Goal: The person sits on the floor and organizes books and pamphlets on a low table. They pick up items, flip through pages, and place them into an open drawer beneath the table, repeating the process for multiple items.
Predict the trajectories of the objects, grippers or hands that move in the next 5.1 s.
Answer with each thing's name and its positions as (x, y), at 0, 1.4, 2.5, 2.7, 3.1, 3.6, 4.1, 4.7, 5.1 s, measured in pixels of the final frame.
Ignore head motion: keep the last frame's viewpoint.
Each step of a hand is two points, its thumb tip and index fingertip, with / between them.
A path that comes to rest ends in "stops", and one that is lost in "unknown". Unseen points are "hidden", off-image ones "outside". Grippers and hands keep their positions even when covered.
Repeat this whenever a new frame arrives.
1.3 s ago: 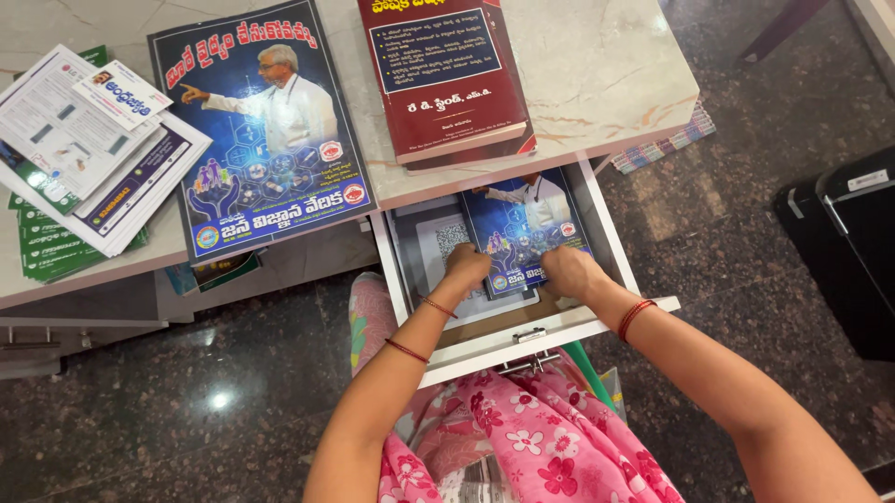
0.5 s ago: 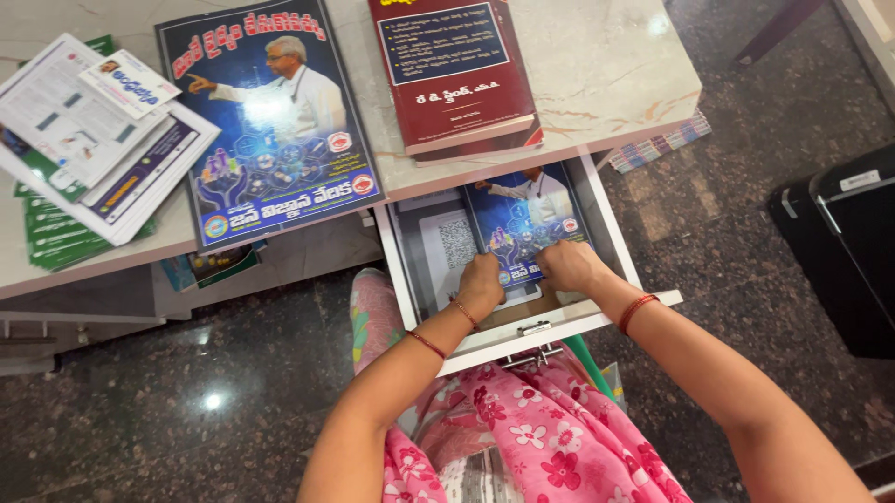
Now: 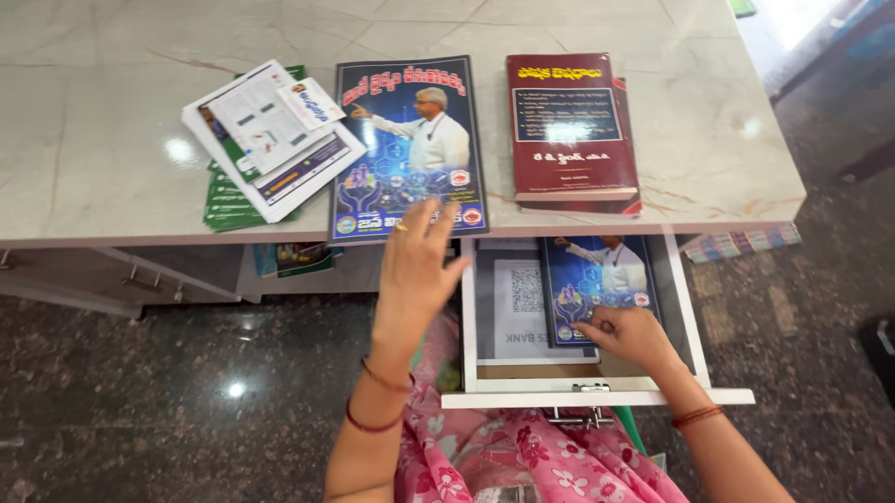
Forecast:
blue booklet with doctor on cover: (597, 277) (626, 283) (626, 283) (626, 283) hidden hidden hidden hidden hidden
blue booklet with doctor on cover: (407, 148) (451, 316) (573, 389) (584, 330) (594, 282) (597, 285) (599, 284) (601, 287) (594, 283)
left hand: (466, 266)/(454, 217) (372, 343)/(358, 315) (504, 372)/(499, 342) (524, 319)/(522, 296) (547, 260)/(535, 241) (555, 264)/(541, 261) (554, 267)/(534, 251) (543, 261)/(544, 270) (552, 264)/(550, 261)
right hand: (577, 330)/(601, 334) (538, 374)/(527, 307) (652, 453)/(627, 397) (645, 400)/(644, 357) (636, 328)/(665, 302) (634, 323)/(651, 292) (611, 347)/(609, 329) (602, 360)/(598, 325) (594, 355)/(587, 319)

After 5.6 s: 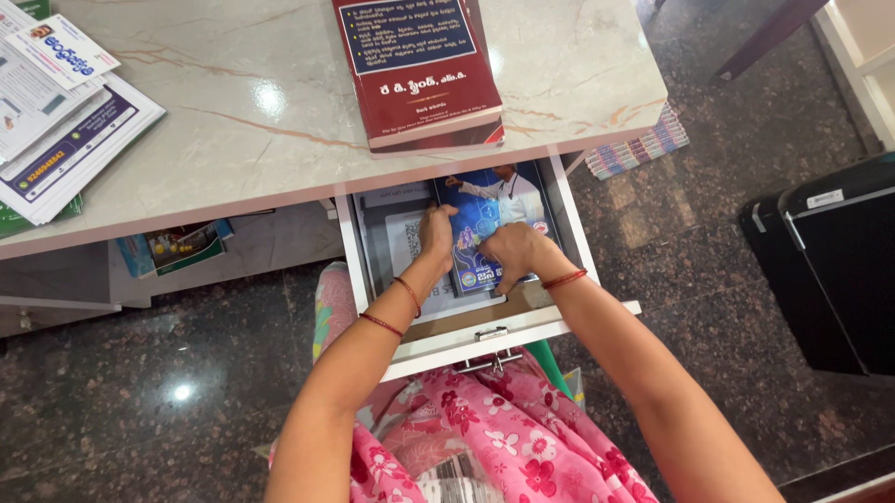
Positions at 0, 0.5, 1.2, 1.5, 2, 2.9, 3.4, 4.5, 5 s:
left hand: (454, 206)/(454, 202) (444, 209)/(451, 202) (435, 210)/(441, 199) (430, 204)/(436, 206) (431, 205)/(436, 213) (453, 239)/(448, 255) (459, 237)/(457, 252) (475, 224)/(473, 244) (481, 218)/(463, 242)
right hand: (504, 292)/(498, 259) (507, 294)/(506, 259) (504, 296)/(508, 261) (487, 311)/(462, 275) (474, 308)/(460, 291) (479, 302)/(451, 274) (473, 301)/(448, 281) (473, 302)/(452, 285) (476, 309)/(453, 280)

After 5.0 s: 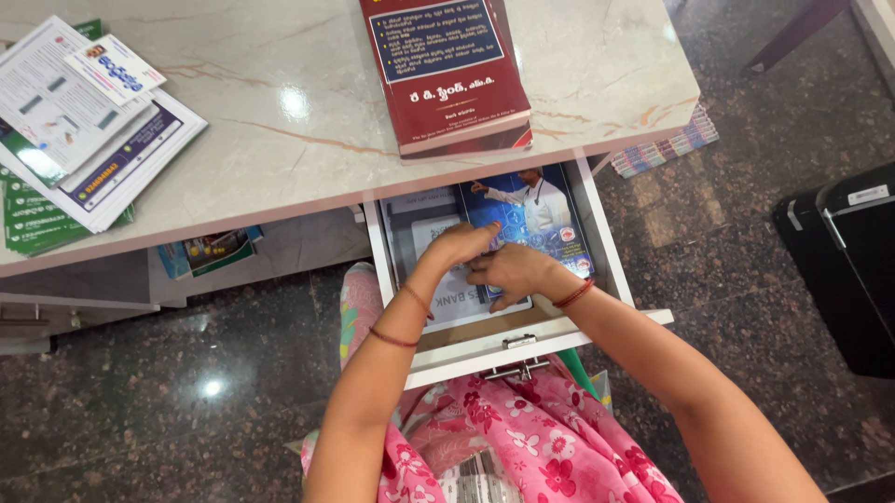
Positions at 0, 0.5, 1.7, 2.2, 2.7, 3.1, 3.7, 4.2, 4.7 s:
thick maroon book with yellow title: (442, 50) (442, 50) (481, 151) (473, 216) (457, 108) (435, 99) (438, 78) (483, 214) (590, 239)
brown book with man in white on cover: (474, 145) (474, 145) hidden hidden outside (434, 9) outside (429, 223) (415, 268)
left hand: (502, 219)/(484, 242) (443, 82)/(386, 93) (469, 202)/(433, 218) (461, 233)/(452, 218) (440, 143)/(401, 99) (418, 121)/(376, 74) (411, 108)/(393, 91) (419, 246)/(430, 218) (364, 285)/(381, 262)
right hand: (496, 310)/(473, 281) (519, 191)/(531, 171) (557, 184)/(543, 181) (511, 244)/(509, 215) (489, 151)/(512, 99) (459, 136)/(479, 90) (442, 131)/(479, 88) (513, 243)/(495, 219) (605, 269)/(597, 247)

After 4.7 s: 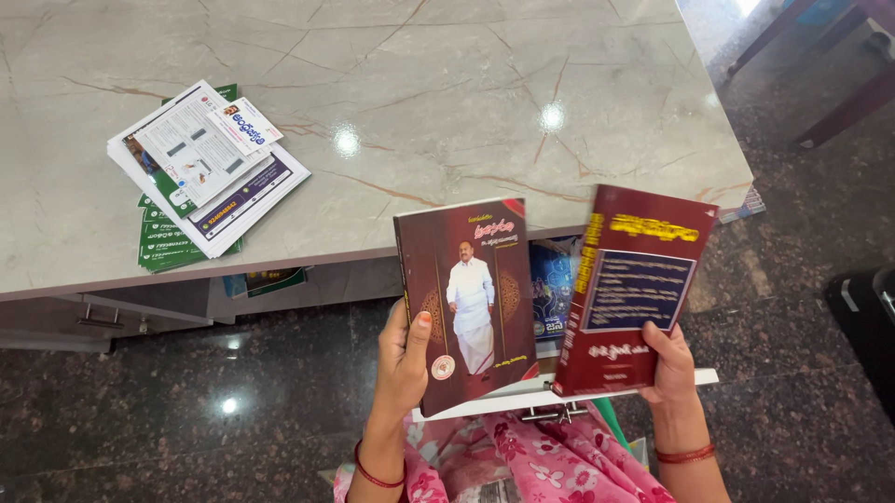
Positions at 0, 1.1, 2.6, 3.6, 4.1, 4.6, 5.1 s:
thick maroon book with yellow title: (633, 293) (584, 352) (582, 266) (580, 273) (581, 271) (585, 268) (586, 257)
brown book with man in white on cover: (470, 305) (401, 175) stops
left hand: (424, 315)/(439, 297) (403, 208)/(346, 184) (575, 320)/(542, 268) (564, 332)/(544, 277) (563, 335)/(546, 282) (567, 338)/(552, 280) (415, 243)/(354, 231)
right hand: (646, 323)/(638, 301) (621, 360)/(607, 351) (607, 318)/(606, 306) (606, 314)/(603, 323) (606, 314)/(604, 325) (608, 316)/(606, 323) (557, 280)/(562, 273)

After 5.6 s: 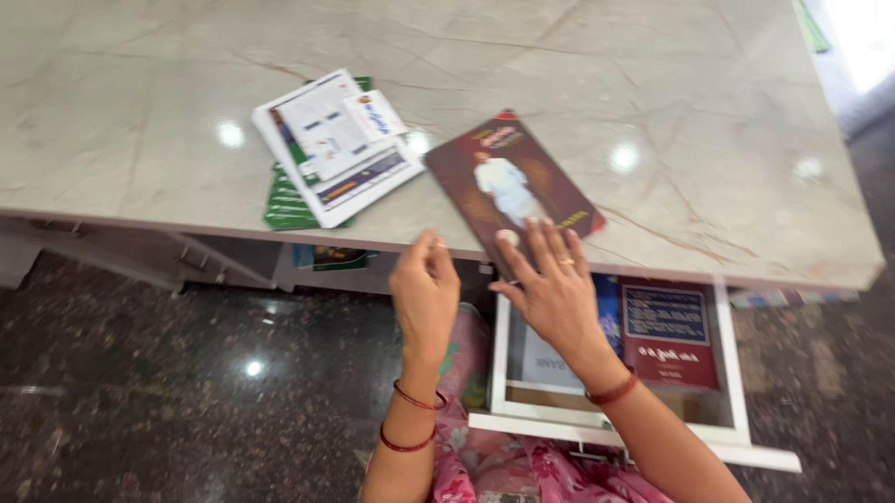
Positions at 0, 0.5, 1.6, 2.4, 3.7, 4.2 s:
brown book with man in white on cover: (512, 193) (550, 154) (558, 168) stops
white leaflet with small card: (338, 129) (338, 129) (347, 110) (342, 97) (643, 361) (637, 360)
bank QR code sign: (545, 349) (545, 349) (545, 349) (545, 349) (553, 327) (550, 323)
left hand: (441, 244)/(433, 233) (291, 164)/(281, 155) (319, 141)/(291, 159) (327, 116)/(327, 120) (561, 327)/(522, 294) (570, 308)/(519, 289)
right hand: (492, 282)/(501, 231) (465, 207)/(485, 171) (395, 110)/(397, 119) (371, 129)/(378, 132) (643, 379)/(646, 367) (636, 373)/(636, 361)

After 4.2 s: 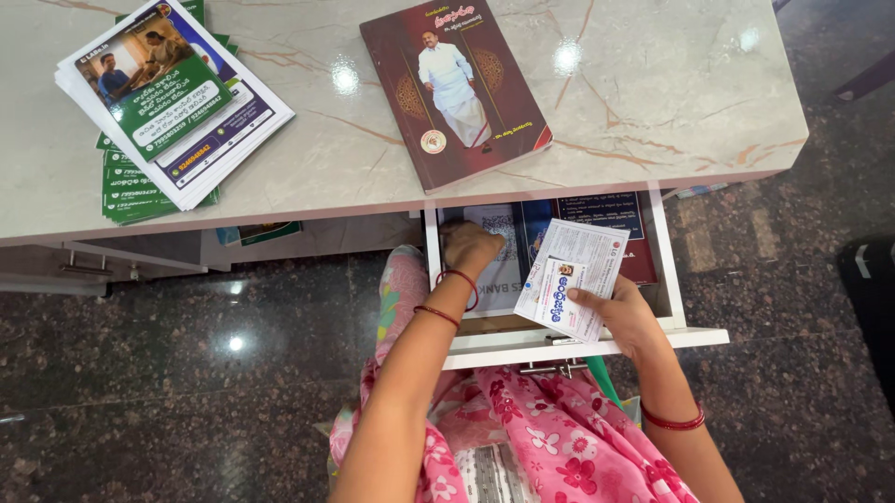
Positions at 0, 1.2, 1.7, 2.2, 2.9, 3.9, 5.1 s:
white leaflet with small card: (572, 279) (575, 276) (579, 272) (581, 270) (584, 266) stops
bank QR code sign: (489, 256) (490, 259) (490, 261) (495, 258) (493, 255) (489, 250) (489, 237)
left hand: (503, 239)/(449, 230) (487, 229)/(460, 234) (509, 228)/(474, 227) (511, 237)/(438, 235) (458, 319)/(498, 255) (476, 289)/(519, 262) (490, 253)/(438, 211)
right hand: (571, 294)/(571, 280) (574, 291)/(573, 279) (577, 288)/(575, 275) (578, 285)/(576, 272) (580, 284)/(580, 269) (578, 281)/(577, 268) (585, 280)/(581, 268)

